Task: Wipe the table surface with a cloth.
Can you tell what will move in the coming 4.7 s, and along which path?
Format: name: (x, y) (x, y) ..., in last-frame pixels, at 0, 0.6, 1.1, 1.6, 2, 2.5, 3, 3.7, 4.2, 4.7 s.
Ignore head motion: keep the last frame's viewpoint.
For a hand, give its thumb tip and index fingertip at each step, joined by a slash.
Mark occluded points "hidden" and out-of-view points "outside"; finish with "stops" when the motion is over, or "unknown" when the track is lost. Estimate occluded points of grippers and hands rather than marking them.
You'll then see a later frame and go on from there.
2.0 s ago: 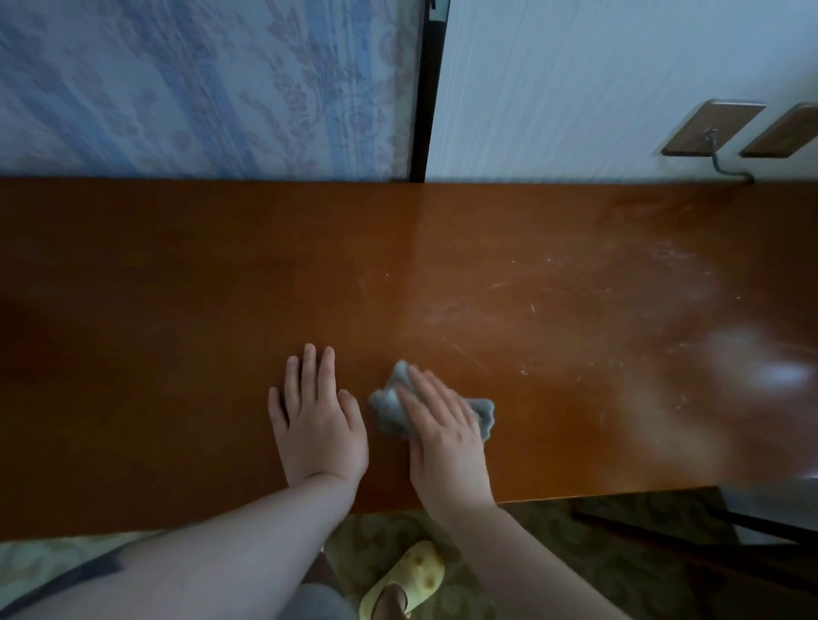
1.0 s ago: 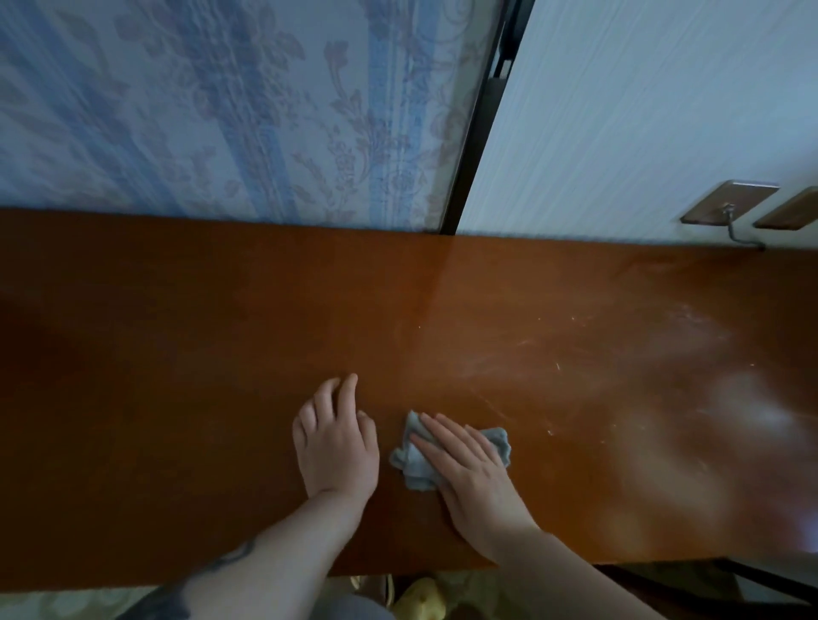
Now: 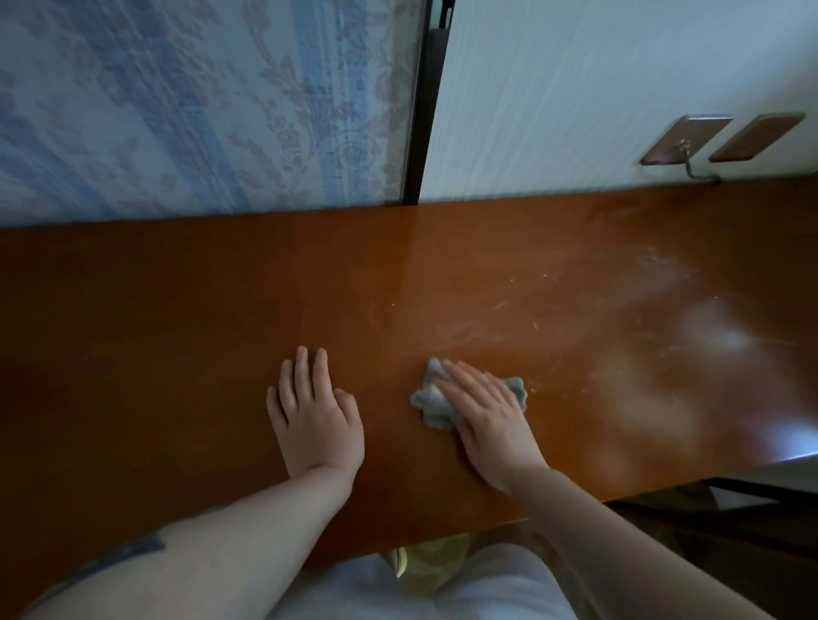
small gray-blue cloth: (461, 395) (421, 355) (390, 351) (368, 340) (414, 307) (395, 296) (462, 363) (579, 438) (571, 389) (529, 369)
left hand: (334, 390)/(317, 355) (334, 390)/(316, 356) (336, 389)/(318, 355) (334, 391)/(316, 358) (329, 357)/(319, 331) (329, 317)/(314, 292) (329, 314)/(315, 289) (439, 368)/(432, 338) (438, 367)/(429, 339) (421, 355)/(416, 327)
right hand: (458, 411)/(438, 375) (405, 374)/(394, 334) (380, 367)/(366, 331) (363, 357)/(346, 322) (402, 316)/(395, 279) (382, 319)/(373, 277) (444, 387)/(441, 336) (563, 448)/(563, 407) (558, 399)/(562, 359) (518, 376)/(524, 336)

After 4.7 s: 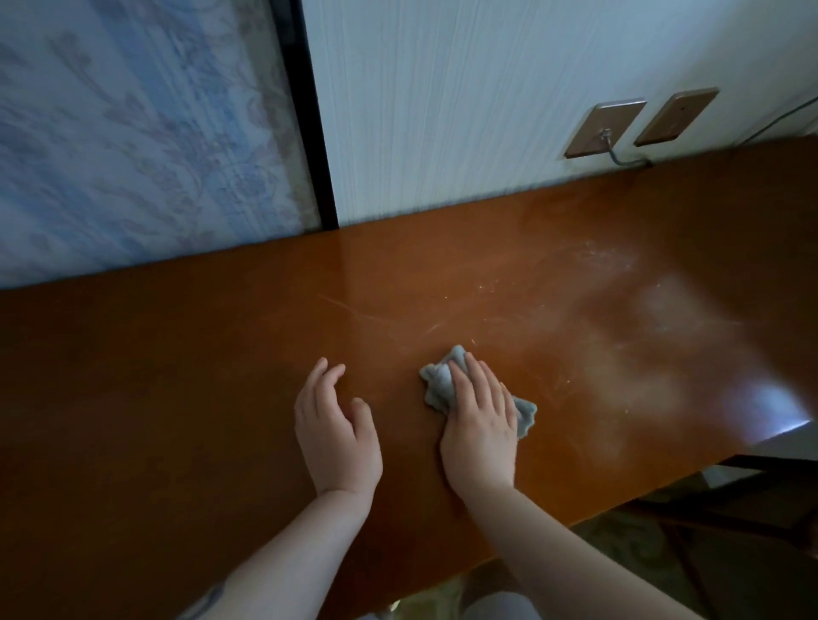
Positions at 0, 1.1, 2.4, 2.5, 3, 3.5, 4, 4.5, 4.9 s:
small gray-blue cloth: (472, 394) (379, 316) (368, 529) (357, 567) (465, 437) (364, 591) (414, 568) (466, 532) (524, 498)
left hand: (351, 397)/(343, 367) (284, 358)/(257, 332) (282, 491)/(253, 456) (285, 491)/(253, 453) (312, 455)/(253, 442) (314, 463)/(264, 438) (318, 490)/(280, 452) (321, 494)/(286, 456) (439, 453)/(414, 410)
right hand: (461, 402)/(462, 358) (360, 319)/(383, 272) (359, 562)/(310, 545) (352, 594)/(303, 590) (447, 457)/(431, 414) (362, 616)/(315, 592) (410, 597)/(373, 566) (465, 556)/(433, 521) (508, 523)/(499, 477)

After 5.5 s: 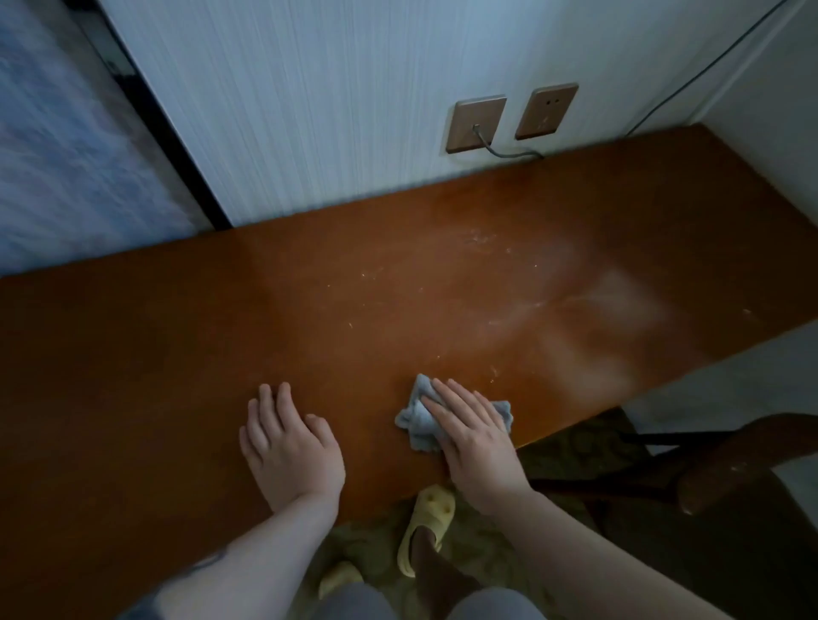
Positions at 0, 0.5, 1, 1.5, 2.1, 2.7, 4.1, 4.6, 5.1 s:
small gray-blue cloth: (447, 415) (433, 390) (411, 427) (397, 436) (337, 385) (442, 383) (411, 323) (409, 341) (370, 351)
left hand: (306, 417)/(282, 391) (311, 407)/(282, 387) (311, 410)/(285, 386) (283, 406)/(269, 386) (296, 393)/(266, 367) (312, 397)/(277, 380) (324, 385)/(281, 380) (271, 368)/(243, 361) (269, 340)/(233, 323)
right hand: (441, 433)/(425, 395) (423, 414)/(408, 374) (411, 446)/(378, 414) (405, 452)/(363, 442) (334, 412)/(297, 378) (444, 398)/(415, 363) (415, 348)/(395, 310) (406, 371)/(388, 329) (367, 383)/(342, 340)

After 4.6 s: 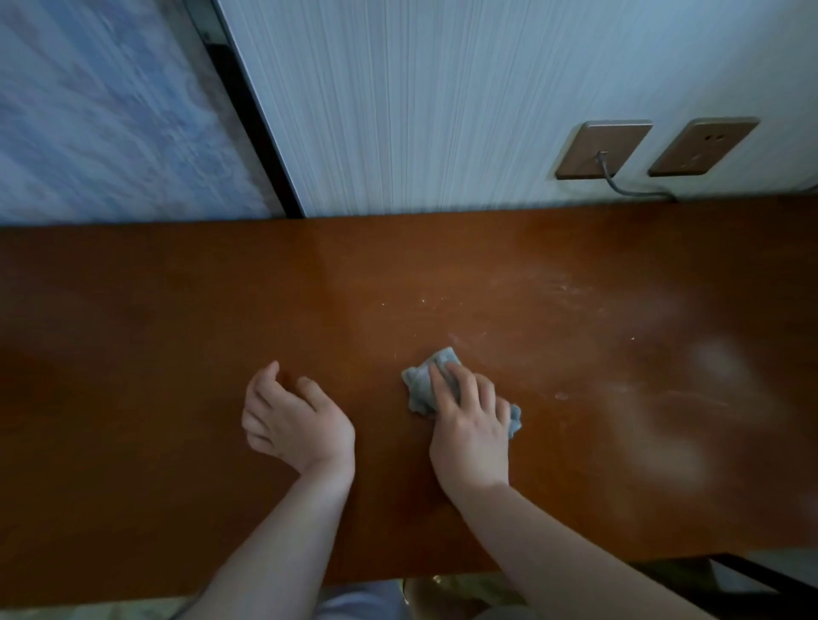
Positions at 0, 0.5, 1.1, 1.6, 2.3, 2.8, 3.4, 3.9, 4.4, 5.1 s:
small gray-blue cloth: (455, 391) (409, 391) (385, 338) (406, 310) (384, 357) (415, 400) (518, 453) (564, 464) (583, 447) (601, 418)
left hand: (301, 384)/(276, 368) (307, 351)/(277, 323) (306, 352)/(281, 326) (302, 355)/(281, 327) (303, 358)/(283, 329) (310, 357)/(286, 329) (450, 435)/(441, 396) (457, 427)/(443, 393) (455, 429)/(426, 394) (452, 422)/(429, 393)
right hand: (443, 423)/(434, 372) (397, 425)/(382, 371) (384, 360)/(349, 320) (401, 329)/(384, 281) (366, 385)/(350, 341) (412, 423)/(383, 372) (497, 473)/(498, 421) (546, 486)/(534, 435) (563, 474)/(562, 420) (596, 439)/(586, 396)

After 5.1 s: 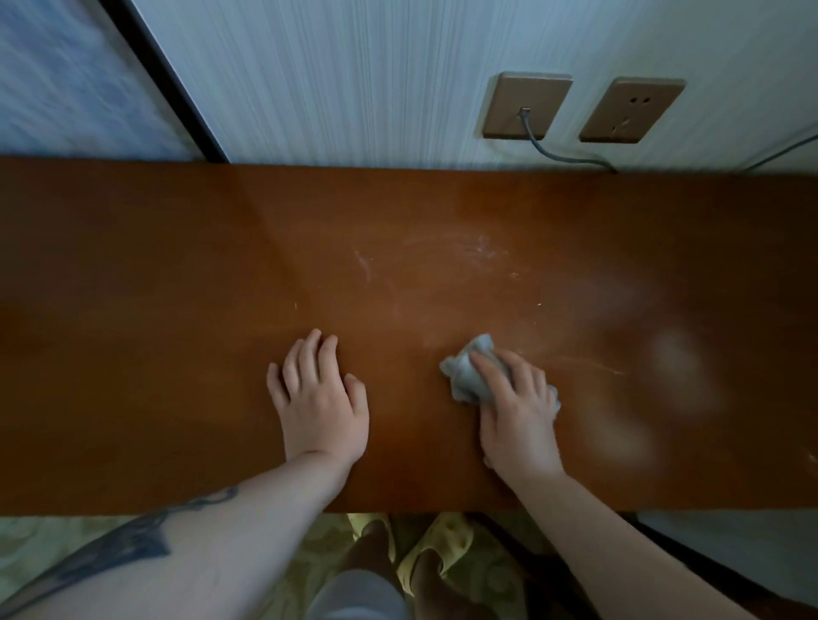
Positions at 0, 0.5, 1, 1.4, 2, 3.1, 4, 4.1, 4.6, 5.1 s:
small gray-blue cloth: (493, 378) (447, 327) (410, 295) (408, 252) (403, 301) (277, 351) (461, 411) (511, 385) (518, 395) (414, 359)
left hand: (344, 372)/(328, 343) (298, 348)/(301, 327) (286, 344)/(269, 318) (286, 345)/(267, 319) (244, 333)/(257, 314) (182, 355)/(176, 327) (357, 348)/(340, 315) (360, 350)/(341, 317) (367, 354)/(350, 320) (318, 309)/(298, 281)
right hand: (487, 399)/(480, 355) (440, 340)/(440, 297) (399, 304)/(398, 265) (408, 251)/(398, 218) (400, 301)/(389, 265) (263, 390)/(240, 346) (460, 433)/(437, 387) (509, 397)/(501, 353) (493, 411)/(507, 367) (409, 382)/(393, 334)

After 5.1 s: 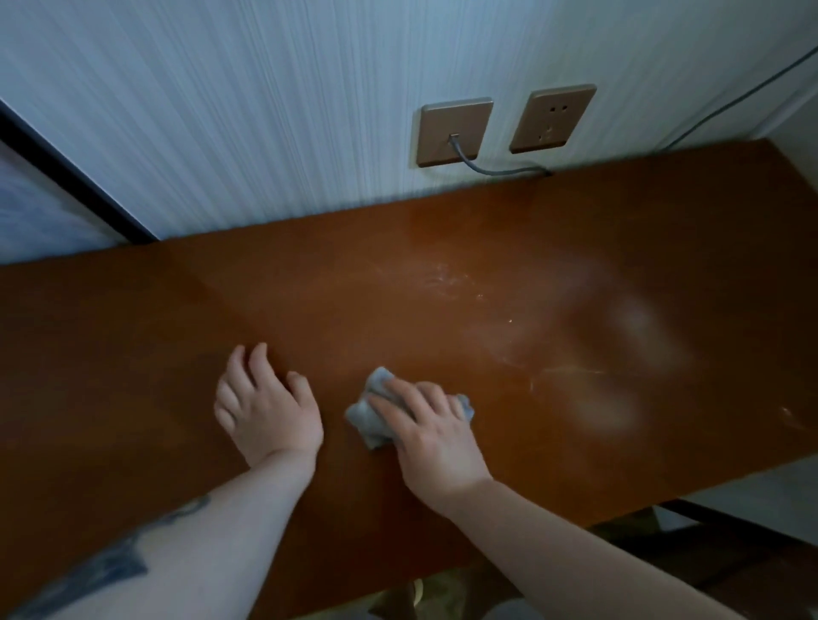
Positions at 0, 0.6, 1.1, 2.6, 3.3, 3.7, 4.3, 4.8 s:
small gray-blue cloth: (401, 409) (392, 331) (394, 318) (247, 296) (371, 248) (395, 300) (444, 410) (501, 429)
left hand: (289, 378)/(261, 353) (288, 376)/(262, 350) (287, 377)/(263, 354) (290, 376)/(261, 353) (287, 373)/(264, 353) (286, 377)/(264, 352) (359, 397)/(358, 355) (397, 408)/(393, 369)
right hand: (401, 433)/(373, 390) (387, 353)/(374, 309) (383, 334)/(381, 287) (247, 310)/(203, 276) (366, 259)/(372, 210) (391, 313)/(388, 262) (434, 434)/(418, 383) (495, 449)/(477, 399)

